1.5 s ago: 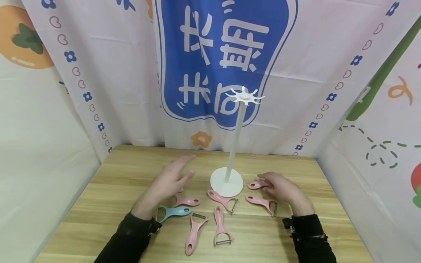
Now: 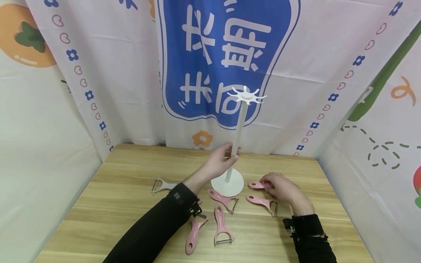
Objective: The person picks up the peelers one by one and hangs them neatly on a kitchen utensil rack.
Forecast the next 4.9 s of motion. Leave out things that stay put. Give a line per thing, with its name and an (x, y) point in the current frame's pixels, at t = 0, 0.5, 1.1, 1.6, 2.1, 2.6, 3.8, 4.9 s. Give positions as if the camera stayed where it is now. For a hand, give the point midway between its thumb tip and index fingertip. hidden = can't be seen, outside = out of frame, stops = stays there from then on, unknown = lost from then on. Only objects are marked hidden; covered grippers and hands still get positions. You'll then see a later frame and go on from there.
white utensil rack: (236, 142) (236, 143) (226, 140) stops
pink peeler: (262, 186) (262, 183) (263, 178) (266, 167) (267, 155) (266, 139) (264, 101) (247, 104)
left hand: (233, 153) (232, 155) (223, 152) stops
right hand: (256, 186) (257, 184) (256, 179) (260, 167) (261, 155) (261, 140) (257, 102) (243, 103)

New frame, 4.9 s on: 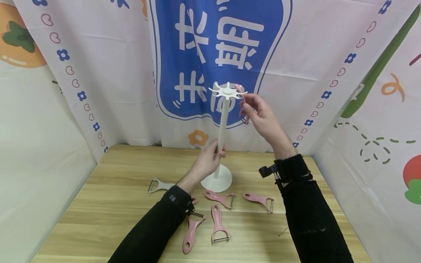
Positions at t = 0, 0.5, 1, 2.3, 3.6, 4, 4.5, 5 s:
pink peeler: (259, 199) (259, 199) (259, 199) (259, 199) (259, 199) (258, 199) (256, 197) (253, 189)
right hand: (237, 102) (237, 102) (239, 109) (234, 158) (242, 194) (248, 199) (248, 197) (241, 187)

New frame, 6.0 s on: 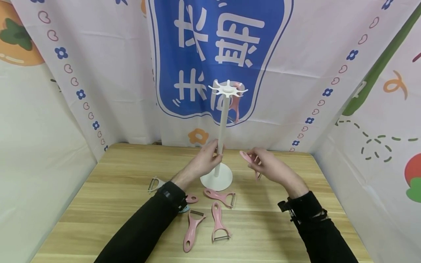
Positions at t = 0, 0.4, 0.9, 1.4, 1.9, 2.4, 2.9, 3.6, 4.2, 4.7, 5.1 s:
pink peeler: (252, 163) (254, 152) (254, 141) (254, 128) (256, 113) (256, 105) (251, 101) (244, 103) (243, 105) stops
right hand: (241, 160) (244, 148) (244, 137) (246, 125) (249, 111) (250, 102) (244, 98) (237, 102) (235, 105) (239, 109) (242, 122)

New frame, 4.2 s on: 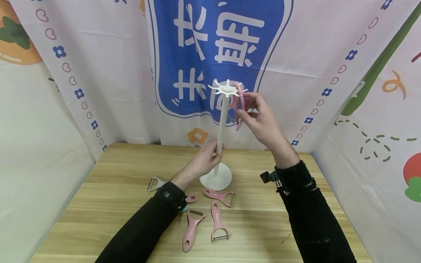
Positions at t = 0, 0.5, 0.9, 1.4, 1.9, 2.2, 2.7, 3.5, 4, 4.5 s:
right hand: (235, 104) (239, 109) (242, 121) (236, 141) (229, 157) (224, 165) (219, 179) (211, 192) (211, 194) (214, 194)

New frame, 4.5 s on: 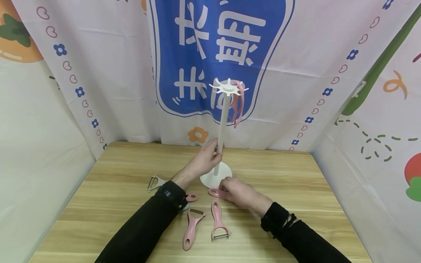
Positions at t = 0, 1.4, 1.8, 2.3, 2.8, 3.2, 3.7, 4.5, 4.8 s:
pink peeler: (224, 195) (232, 177) (235, 168) (241, 157) (246, 148) (250, 140) (255, 128) (260, 107) (257, 104)
right hand: (214, 193) (223, 179) (228, 168) (236, 157) (241, 149) (246, 141) (253, 129) (257, 111) (254, 107)

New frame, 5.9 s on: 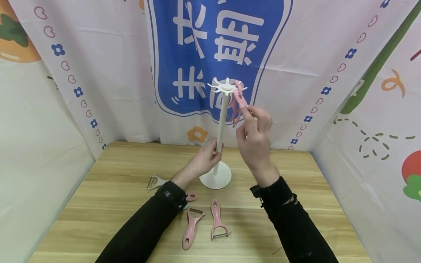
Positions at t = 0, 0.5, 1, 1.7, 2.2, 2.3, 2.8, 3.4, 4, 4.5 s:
right hand: (239, 114) (231, 119) (227, 124) (227, 144) (217, 166) (215, 171) (211, 187) (211, 199) (212, 212) (213, 209)

